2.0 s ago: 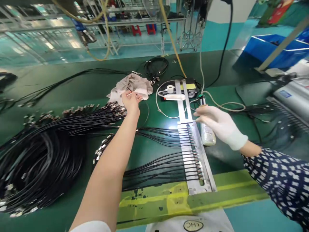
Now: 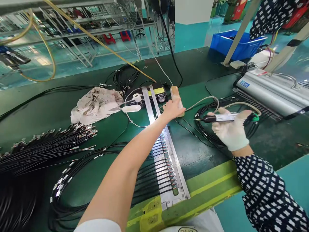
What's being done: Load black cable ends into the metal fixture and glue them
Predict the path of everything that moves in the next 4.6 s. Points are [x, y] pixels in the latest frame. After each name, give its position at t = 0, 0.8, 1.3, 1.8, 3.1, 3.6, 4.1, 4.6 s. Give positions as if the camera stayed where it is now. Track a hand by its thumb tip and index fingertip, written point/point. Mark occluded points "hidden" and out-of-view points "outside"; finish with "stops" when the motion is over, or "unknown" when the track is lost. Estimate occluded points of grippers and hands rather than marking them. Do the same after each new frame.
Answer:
glue dispensing syringe with green cap: [226, 117] [191, 137] [187, 135] [181, 142] [180, 143] [178, 142] [180, 142] [180, 143]
left hand: [186, 108]/[180, 96] [177, 199]/[187, 185] [175, 189]/[179, 169] [168, 174]/[162, 154] stops
right hand: [248, 108]/[221, 112] [179, 141]/[182, 138] [176, 141]/[178, 137] [173, 151]/[171, 144] [173, 152]/[170, 147] [172, 150]/[169, 144] [173, 151]/[172, 146] [173, 154]/[170, 147]

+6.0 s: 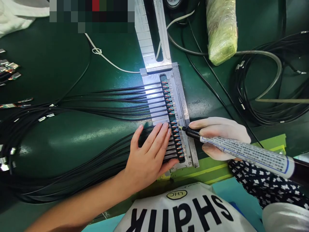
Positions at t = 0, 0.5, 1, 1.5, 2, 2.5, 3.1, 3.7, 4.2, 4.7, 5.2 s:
glue dispensing syringe with green cap: [246, 153] [260, 168] [247, 162] [249, 164] [249, 164] [247, 160] [249, 164] [276, 168] outside [246, 187] [243, 190]
right hand: [198, 145]/[198, 138] [206, 154]/[206, 148] [199, 151]/[199, 146] [199, 153]/[201, 148] [201, 154]/[201, 148] [199, 153]/[200, 144] [200, 156]/[201, 148] unknown

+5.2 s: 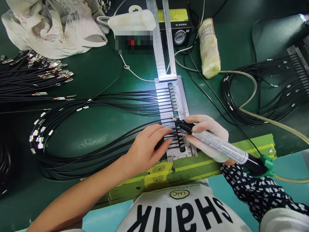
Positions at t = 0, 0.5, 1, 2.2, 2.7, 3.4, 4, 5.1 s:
glue dispensing syringe with green cap: [222, 146] [222, 144] [221, 144] [236, 132] [235, 131] [233, 133] [225, 129] [230, 133]
left hand: [168, 140]/[173, 132] [175, 141]/[180, 137] [174, 140]/[182, 138] [162, 130]/[169, 126] [163, 129]/[170, 125] [160, 133]/[168, 125] stops
right hand: [188, 140]/[194, 133] [189, 138]/[194, 133] [188, 139]/[194, 133] [201, 125]/[210, 117] [199, 127]/[208, 118] [197, 133]/[199, 123] [193, 132]/[194, 122] [196, 135]/[199, 126]

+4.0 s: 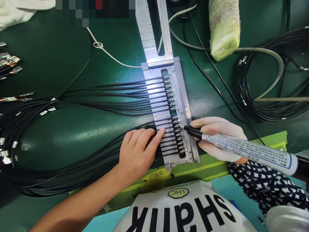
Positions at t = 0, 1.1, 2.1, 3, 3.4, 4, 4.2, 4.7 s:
glue dispensing syringe with green cap: [249, 150] [258, 160] [254, 161] [253, 159] [253, 158] [254, 163] [252, 162] [254, 163]
right hand: [197, 144]/[201, 134] [202, 149]/[208, 141] [199, 153]/[203, 143] [199, 152]/[203, 141] [199, 152]/[203, 141] [200, 154]/[204, 144] [199, 153]/[203, 142] [200, 155]/[204, 145]

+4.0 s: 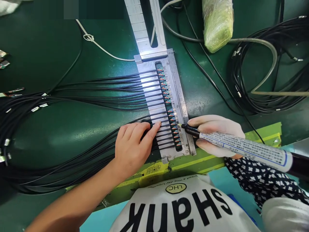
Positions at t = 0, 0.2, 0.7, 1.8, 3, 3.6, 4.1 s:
glue dispensing syringe with green cap: [245, 148] [243, 148] [246, 149] [244, 154] [244, 154] [247, 161] [247, 162]
right hand: [194, 144]/[198, 133] [193, 143]/[196, 132] [194, 145]/[197, 134] [194, 148]/[198, 139] [194, 147]/[198, 138] [197, 152]/[200, 145] [197, 153]/[200, 146]

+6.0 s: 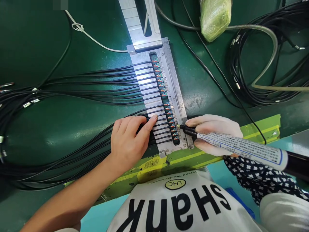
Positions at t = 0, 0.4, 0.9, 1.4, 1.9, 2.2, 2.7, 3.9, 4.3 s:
glue dispensing syringe with green cap: [242, 148] [245, 151] [252, 163] [245, 158] [247, 160] [246, 159] [245, 158] [248, 166] [248, 166]
right hand: [192, 143]/[196, 135] [194, 145]/[197, 137] [199, 152]/[202, 145] [195, 149]/[198, 142] [196, 151]/[197, 144] [196, 150]/[197, 144] [195, 149]/[197, 142] [197, 156]/[200, 149] [197, 156]/[201, 150]

